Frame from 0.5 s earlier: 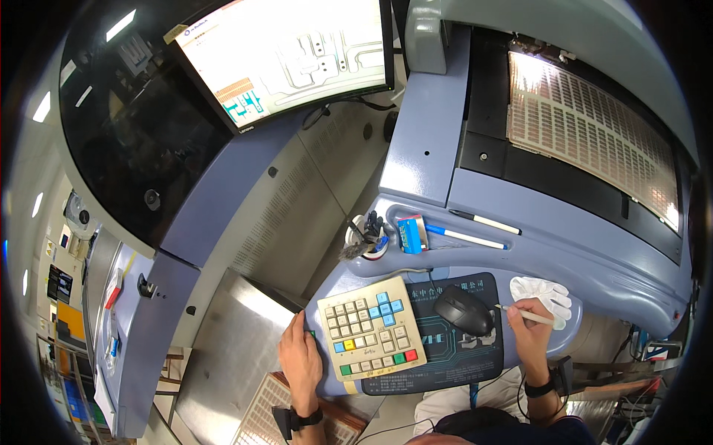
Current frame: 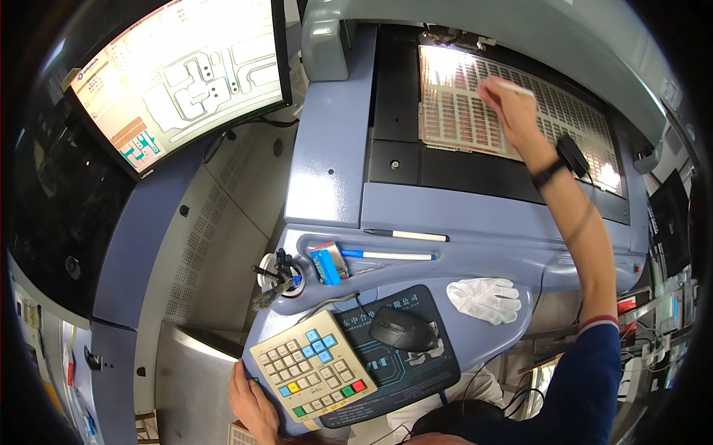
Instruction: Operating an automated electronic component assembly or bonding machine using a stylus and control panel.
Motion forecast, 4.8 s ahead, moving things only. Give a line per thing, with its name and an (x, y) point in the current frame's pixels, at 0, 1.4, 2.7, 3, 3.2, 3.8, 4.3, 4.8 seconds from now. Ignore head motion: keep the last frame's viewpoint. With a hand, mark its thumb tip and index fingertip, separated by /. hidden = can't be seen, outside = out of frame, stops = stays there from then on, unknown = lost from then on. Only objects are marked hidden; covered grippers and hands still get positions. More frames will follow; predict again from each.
white pen-shaped stylus with metal tip: (508, 86) (479, 59) (478, 60) (479, 59) (482, 59) (491, 63) (486, 310) (462, 315)
right hand: (489, 80)/(484, 81) (464, 55)/(471, 66) (467, 54)/(472, 67) (469, 55)/(474, 67) (468, 55)/(474, 66) (474, 56)/(474, 67) (463, 308)/(464, 304) (440, 315)/(438, 310)

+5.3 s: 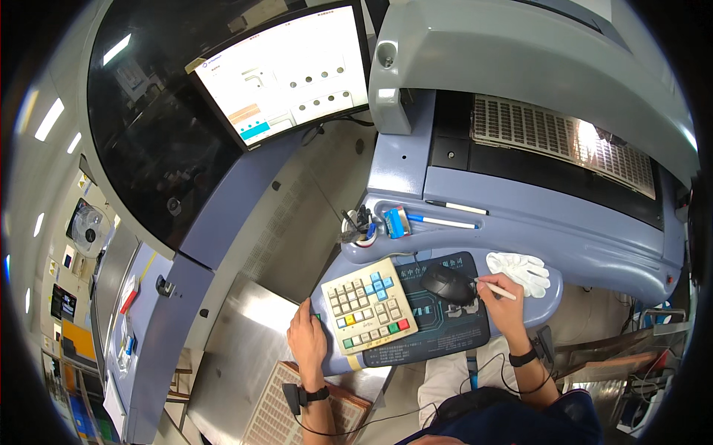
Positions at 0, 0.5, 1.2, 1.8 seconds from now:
white pen-shaped stylus with metal tip: (498, 290) (497, 291) (497, 282) (628, 192)
right hand: (480, 284)/(480, 282) (480, 287)/(479, 284) (482, 280)/(478, 278) (612, 181)/(610, 179)

